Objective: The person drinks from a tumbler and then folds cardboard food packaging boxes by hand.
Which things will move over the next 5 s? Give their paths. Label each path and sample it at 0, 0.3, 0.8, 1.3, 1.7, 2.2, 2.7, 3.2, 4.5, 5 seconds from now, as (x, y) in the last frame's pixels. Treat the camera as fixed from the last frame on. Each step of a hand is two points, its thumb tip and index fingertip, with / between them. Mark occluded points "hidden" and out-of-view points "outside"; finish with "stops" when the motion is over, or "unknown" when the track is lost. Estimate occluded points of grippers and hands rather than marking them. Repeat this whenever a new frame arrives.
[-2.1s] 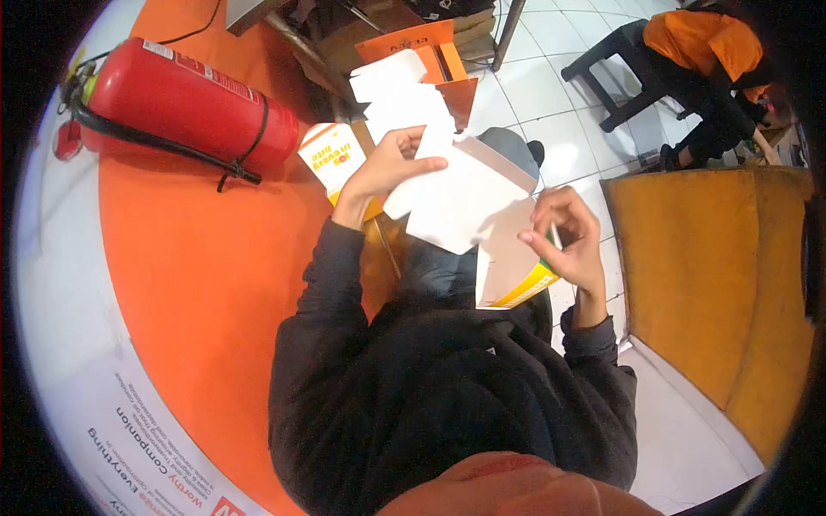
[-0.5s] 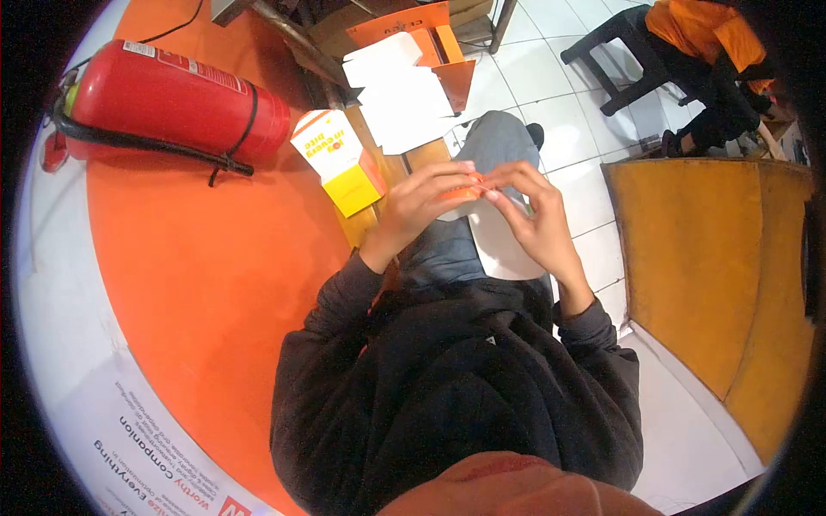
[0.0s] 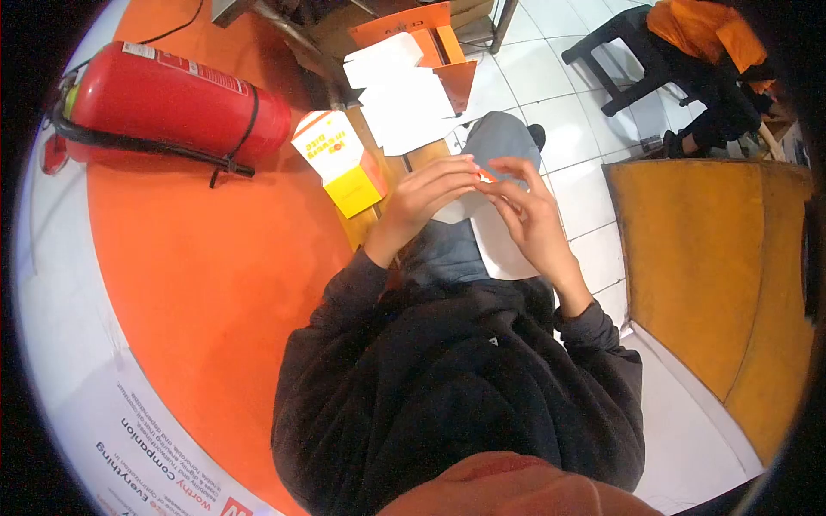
printed cardboard food box: (490, 219) (485, 194) (488, 172) (521, 176) (515, 162) (499, 172) (486, 231) (469, 211) (410, 184) (344, 175)
left hand: (469, 188)/(476, 170) (457, 151)/(455, 141) (440, 141)/(439, 138) (512, 204)/(511, 162) (492, 188)/(499, 183) (483, 184)/(485, 181) (484, 217)/(492, 211) (402, 173)/(438, 135) (343, 185)/(351, 165) (342, 207)/(328, 208)
right hand: (489, 205)/(485, 181) (444, 243)/(441, 212) (453, 216)/(448, 205) (539, 182)/(550, 178) (528, 203)/(534, 191) (504, 201)/(509, 185) (491, 244)/(492, 241) (543, 165)/(522, 143) (402, 169)/(403, 154) (357, 168)/(340, 158)

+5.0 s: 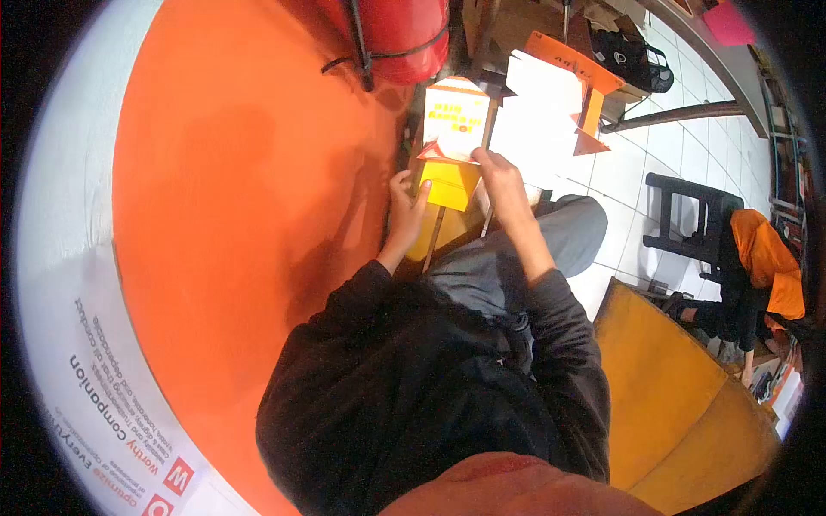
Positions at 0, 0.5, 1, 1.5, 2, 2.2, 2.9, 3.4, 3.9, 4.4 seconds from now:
printed cardboard food box: (450, 157) (455, 127) (455, 139) stops
printed cardboard food box: (536, 119) (536, 119) (540, 120) (539, 121) (642, 188) (643, 234) (564, 258) (564, 259) (596, 277) (607, 208)
left hand: (426, 184)/(407, 172) (474, 160)/(473, 122) (510, 161)/(509, 136) (539, 132)/(541, 133) (590, 242)/(625, 204) (616, 278)/(642, 255) (574, 305)/(597, 307) (574, 319)/(590, 318) (563, 279)/(570, 243) (618, 306)/(626, 288)
right hand: (481, 172)/(476, 151) (505, 127)/(524, 114) (510, 137)/(524, 124) (559, 161)/(559, 150) (628, 231)/(618, 214) (627, 273)/(620, 256) (591, 336)/(600, 325) (580, 330)/(588, 328) (611, 340)/(622, 326) (600, 322)/(622, 322)

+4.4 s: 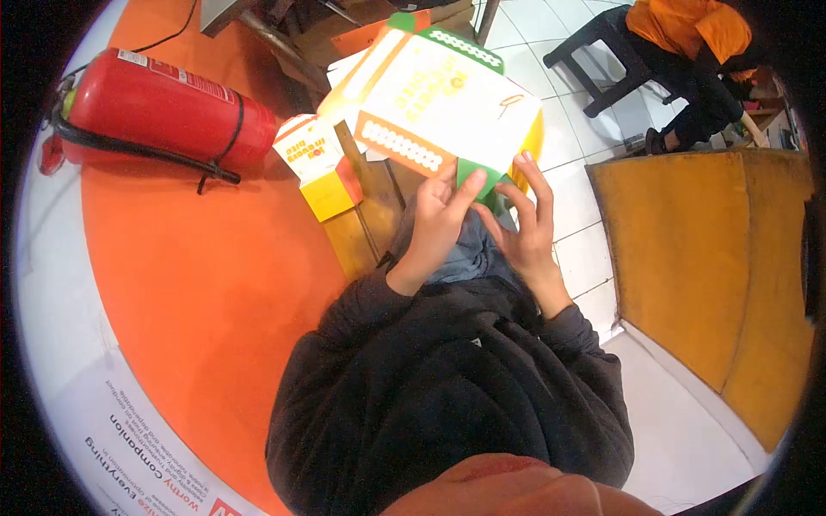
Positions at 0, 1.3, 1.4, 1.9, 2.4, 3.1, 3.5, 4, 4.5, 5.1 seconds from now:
printed cardboard food box: (441, 110) (379, 231) (382, 220) (489, 129) (496, 149) (490, 174) (490, 183) (502, 139) (455, 194) (439, 208)
left hand: (477, 172)/(482, 151) (458, 207)/(451, 168) (454, 200)/(442, 165) (472, 232)/(495, 190) (450, 194)/(446, 186) (461, 181)/(457, 184) (468, 212)/(460, 210) (468, 180)/(466, 159) (459, 179)/(456, 157) (471, 200)/(452, 157)
right hand: (489, 200)/(501, 182) (480, 195)/(481, 179) (477, 195)/(476, 174) (514, 166)/(517, 167) (480, 190)/(481, 182) (472, 201)/(478, 193) (478, 221)/(483, 199) (550, 162)/(568, 153) (491, 189)/(499, 178) (476, 194)/(480, 182)

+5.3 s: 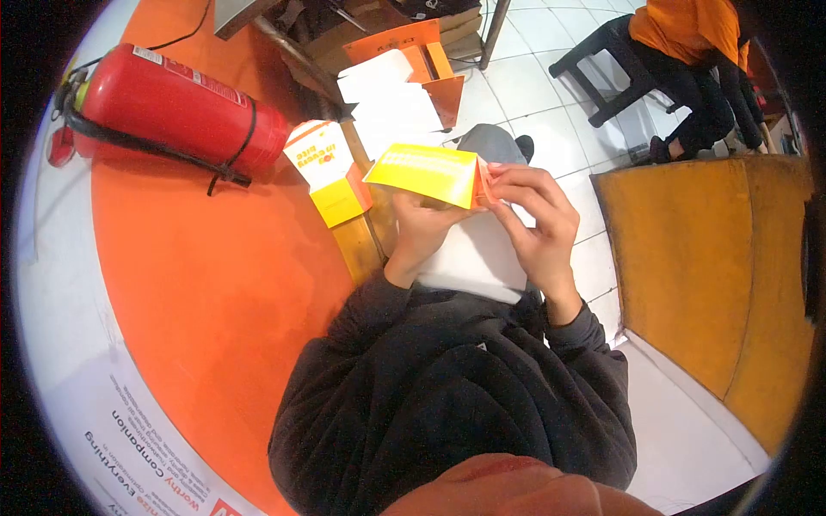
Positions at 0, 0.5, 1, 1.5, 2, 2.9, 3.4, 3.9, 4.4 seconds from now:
printed cardboard food box: (449, 213) (429, 200) (495, 178) (491, 214) (500, 232) (497, 251) (486, 240) (499, 200) (514, 202)
left hand: (484, 207)/(459, 168) (475, 198)/(459, 171) (486, 262)/(498, 254) (471, 189)/(472, 172) (481, 218)/(502, 202) (474, 222)/(471, 208) (474, 205)/(478, 183) (445, 157)/(440, 154) (498, 209)/(495, 177)
right hand: (489, 204)/(491, 190) (489, 208)/(481, 183) (544, 161)/(531, 160) (521, 182)/(518, 174) (510, 192)/(511, 187) (490, 220)/(494, 215) (490, 211)/(485, 201) (452, 249)/(450, 232) (528, 197)/(532, 185)

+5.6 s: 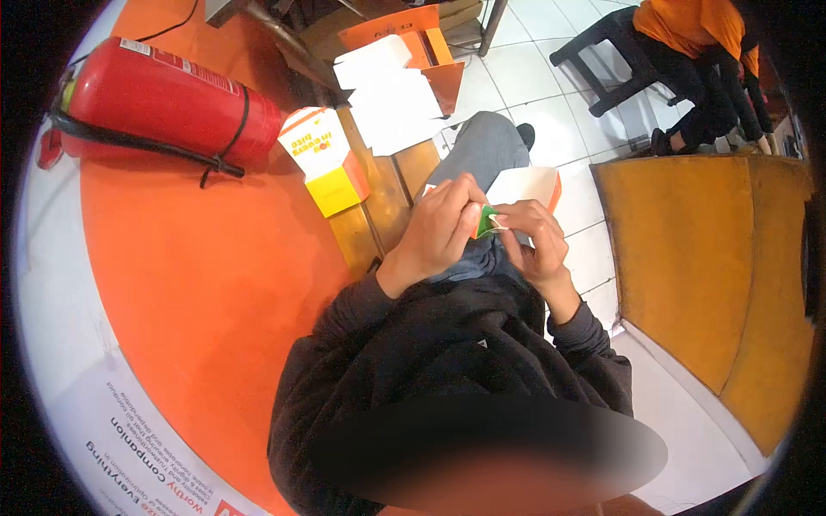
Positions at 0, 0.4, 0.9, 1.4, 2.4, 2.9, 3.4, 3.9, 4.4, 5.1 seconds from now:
printed cardboard food box: (497, 206) (488, 193) (487, 193) (484, 192) (477, 206) (469, 213) (434, 218) (346, 186) (332, 167) (330, 158)
left hand: (474, 204)/(475, 206) (475, 212)/(473, 211) (468, 202)/(465, 203) (469, 215)/(464, 213) (402, 165)/(427, 137) (436, 155)/(433, 138) (383, 209)/(387, 176) (299, 218)/(301, 207) (317, 205)/(314, 206) (346, 161)/(314, 144)
right hand: (494, 223)/(501, 215) (495, 227)/(497, 217) (492, 221)/(496, 210) (482, 226)/(487, 212) (521, 180)/(502, 167) (487, 170)/(482, 180) (433, 166)/(427, 158) (366, 160)/(362, 149) (327, 161)/(318, 153) (359, 135)/(362, 101)

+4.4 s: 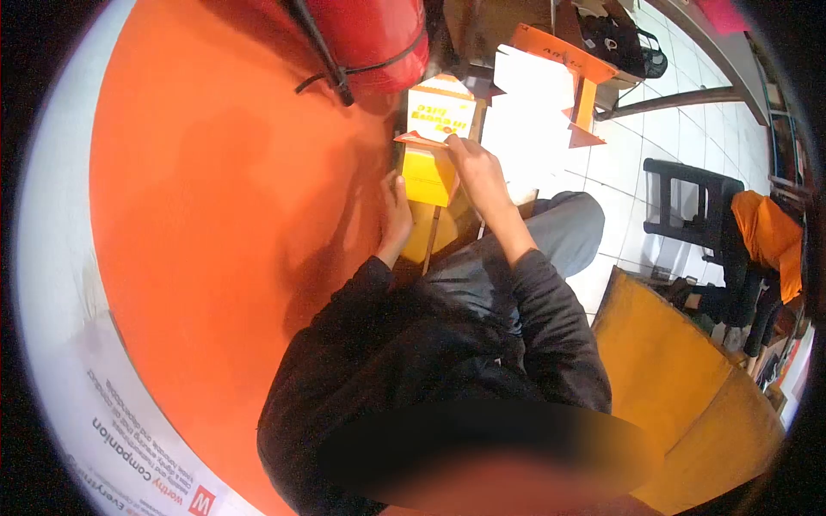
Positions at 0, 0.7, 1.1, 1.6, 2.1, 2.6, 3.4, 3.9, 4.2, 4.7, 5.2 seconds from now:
printed cardboard food box: (529, 116) (529, 116) (529, 116) (526, 114) (540, 119) (546, 91) (455, 280) (577, 248) (622, 262) (630, 312) (582, 271)
left hand: (400, 179)/(392, 173) (461, 161)/(444, 123) (510, 173)/(508, 142) (515, 174)/(539, 150) (546, 159)/(551, 146) (573, 165)/(580, 156) (531, 329)/(542, 304) (564, 253)/(563, 217) (589, 281)/(616, 246) (608, 333)/(633, 317) (579, 318)/(606, 324)
right hand: (455, 157)/(451, 144) (481, 138)/(507, 112) (521, 143)/(544, 124) (547, 149)/(565, 143) (578, 138)/(576, 133) (591, 220)/(600, 206) (597, 330)/(614, 325) (632, 293)/(637, 284) (624, 288)/(642, 281) (611, 324)/(623, 304) (591, 337)/(593, 326)

